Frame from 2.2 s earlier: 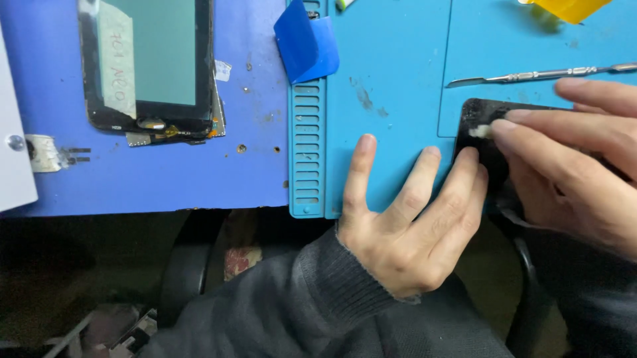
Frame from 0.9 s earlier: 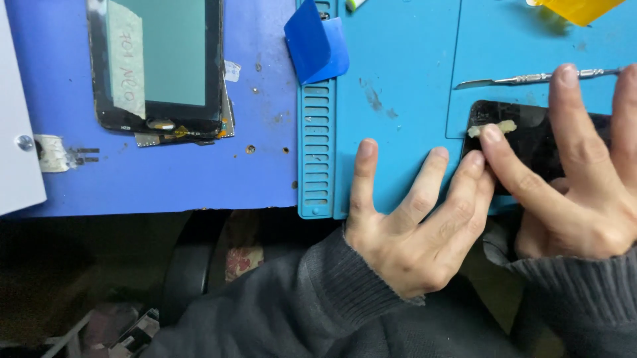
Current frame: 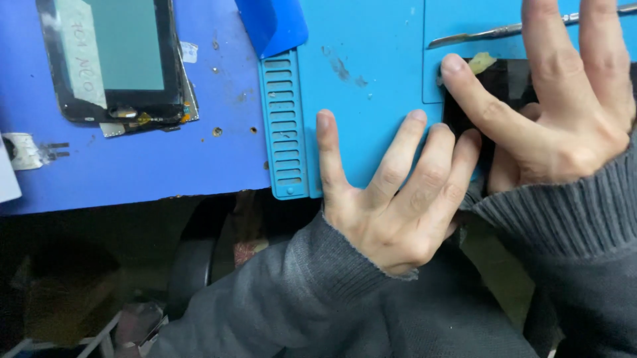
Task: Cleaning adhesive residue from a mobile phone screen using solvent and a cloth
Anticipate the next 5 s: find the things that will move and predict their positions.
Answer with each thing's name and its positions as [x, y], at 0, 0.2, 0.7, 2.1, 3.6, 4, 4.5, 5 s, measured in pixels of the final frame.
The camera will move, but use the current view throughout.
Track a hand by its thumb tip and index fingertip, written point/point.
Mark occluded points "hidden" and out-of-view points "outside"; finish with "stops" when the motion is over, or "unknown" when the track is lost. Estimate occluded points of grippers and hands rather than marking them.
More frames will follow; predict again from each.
yellowish lump of adhesive: [476, 65] [476, 82] [477, 82] [487, 47] hidden outside [569, 181] [549, 184]
black phone screen: [523, 104] [529, 104] [532, 106] [535, 103] [636, 81] [636, 81] [620, 139] [595, 95]
left hand: [457, 173]/[470, 139] [466, 184]/[469, 137] [467, 172]/[467, 136] [471, 163]/[476, 147] [504, 187]/[484, 152] [504, 184]/[487, 139] [505, 234]/[514, 137] [461, 165]/[548, 102]
right hand: [505, 135]/[455, 77] [500, 127]/[457, 83] [529, 117]/[463, 76] [514, 90]/[474, 48] outside outside [566, 164]/[569, 139] [525, 181]/[503, 121]

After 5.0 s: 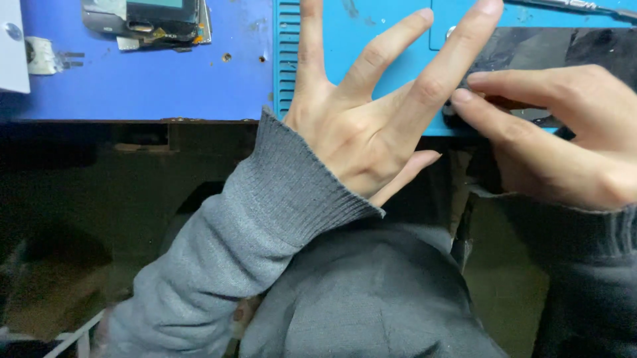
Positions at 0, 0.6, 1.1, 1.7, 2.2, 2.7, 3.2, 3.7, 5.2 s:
yellowish lump of adhesive: [489, 119] [468, 116] [463, 108] [529, 111] outside outside stops
black phone screen: [542, 65] [533, 83] [530, 74] [536, 78] [479, 69] stops
left hand: [432, 141]/[487, 43] [420, 126]/[461, 44] [439, 116]/[453, 54] [473, 141]/[491, 84] [488, 148]/[492, 94] [488, 153]/[487, 136] [357, 200]/[391, 199] [365, 199]/[409, 195] unknown
right hand: [489, 145]/[464, 92] [533, 150]/[451, 120] [550, 134]/[440, 109] [544, 170]/[509, 151] outside outside outside outside [576, 215]/[610, 234]

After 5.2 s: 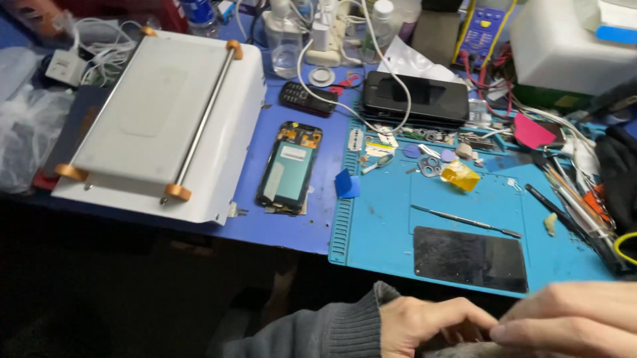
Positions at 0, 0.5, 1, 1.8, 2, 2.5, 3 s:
frayed grey cloth: [468, 351] [353, 313] [280, 331] outside [429, 317] [427, 330] outside
clear spray bottle: [380, 32] hidden hidden outside outside [512, 356] [503, 357]
left hand: outside/[491, 308] [345, 339]/[358, 291] [281, 344]/[294, 320] outside outside/[431, 343] [379, 317]/[383, 300] outside/[443, 356]

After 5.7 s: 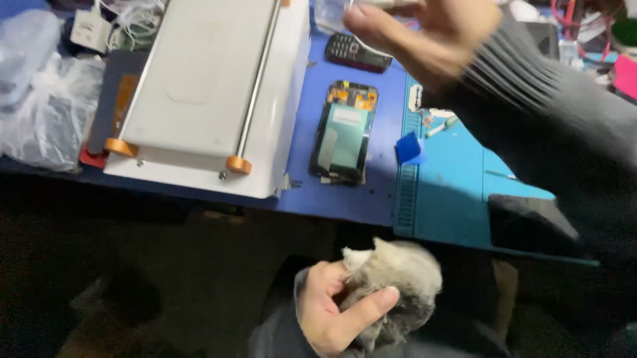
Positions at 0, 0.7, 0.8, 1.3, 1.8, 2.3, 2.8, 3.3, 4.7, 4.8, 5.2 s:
frayed grey cloth: [390, 288] [513, 300] [524, 295] outside outside [627, 255] [613, 233] [623, 243] [630, 242] [628, 241] [627, 252]
double-ended metal spatula: [506, 176] [506, 176] [506, 176] [506, 176] [506, 176] [506, 176] [506, 176] [531, 187] [527, 164] stops
left hand: [385, 284]/[389, 267] [543, 286]/[542, 286] [557, 276]/[550, 280] [604, 303]/[596, 294] [591, 250]/[593, 272] [604, 232]/[611, 228] [601, 226]/[588, 238] [587, 269]/[581, 196] [576, 208]/[588, 206] stops

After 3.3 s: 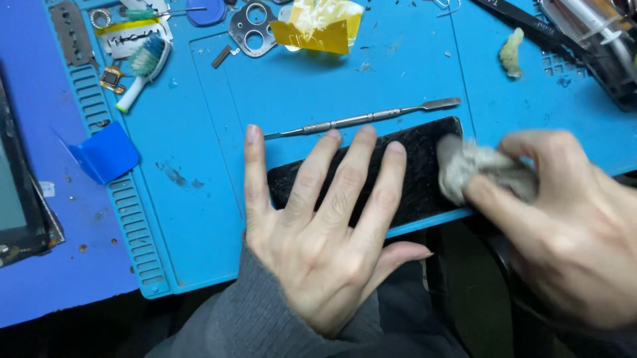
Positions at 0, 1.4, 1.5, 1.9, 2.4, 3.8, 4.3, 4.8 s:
frayed grey cloth: [480, 171] [489, 166] [489, 158] [487, 180] [488, 159] [529, 136] [489, 139] [496, 134]
double-ended metal spatula: [358, 119] [347, 79] stops
left hand: [427, 250]/[394, 153] [392, 173]/[405, 170] [390, 174]/[405, 170] [389, 177]/[406, 173] [395, 178]/[405, 174] [386, 198]/[383, 208] [379, 228]/[389, 208] [382, 215]/[389, 207]
right hand: [502, 212]/[479, 182] [507, 181]/[476, 160] [498, 189]/[488, 170] [516, 193]/[470, 170] [489, 185]/[476, 159] [530, 155]/[501, 123] [470, 142]/[530, 161] [485, 139]/[501, 129]

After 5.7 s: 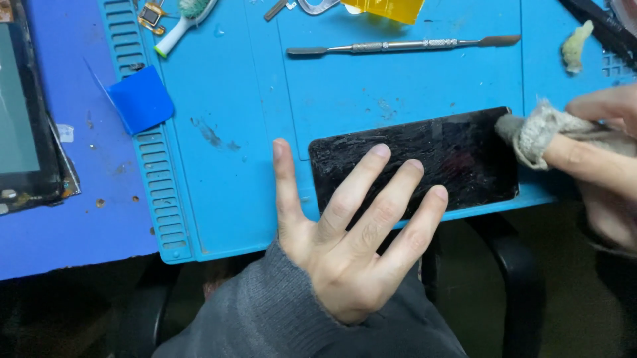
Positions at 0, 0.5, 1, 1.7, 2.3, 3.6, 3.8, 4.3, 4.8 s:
frayed grey cloth: [545, 134] [550, 129] [535, 120] [528, 121] [511, 143] [530, 142] [539, 151] [529, 151] [515, 152]
left hand: [443, 196]/[454, 191] [437, 184]/[446, 190] [439, 193]/[445, 194] [441, 204]/[450, 194] [439, 193]/[446, 196] [442, 192]/[452, 196] [438, 194]/[449, 201] [446, 204]/[452, 203] [442, 195]/[446, 199]
right hand: [531, 141]/[545, 117] [541, 140]/[558, 124] [563, 180]/[520, 121] [536, 131]/[564, 87] [508, 168]/[497, 138] [506, 152]/[564, 187] [515, 150]/[550, 123] [515, 160]/[538, 126] [499, 158]/[520, 134]

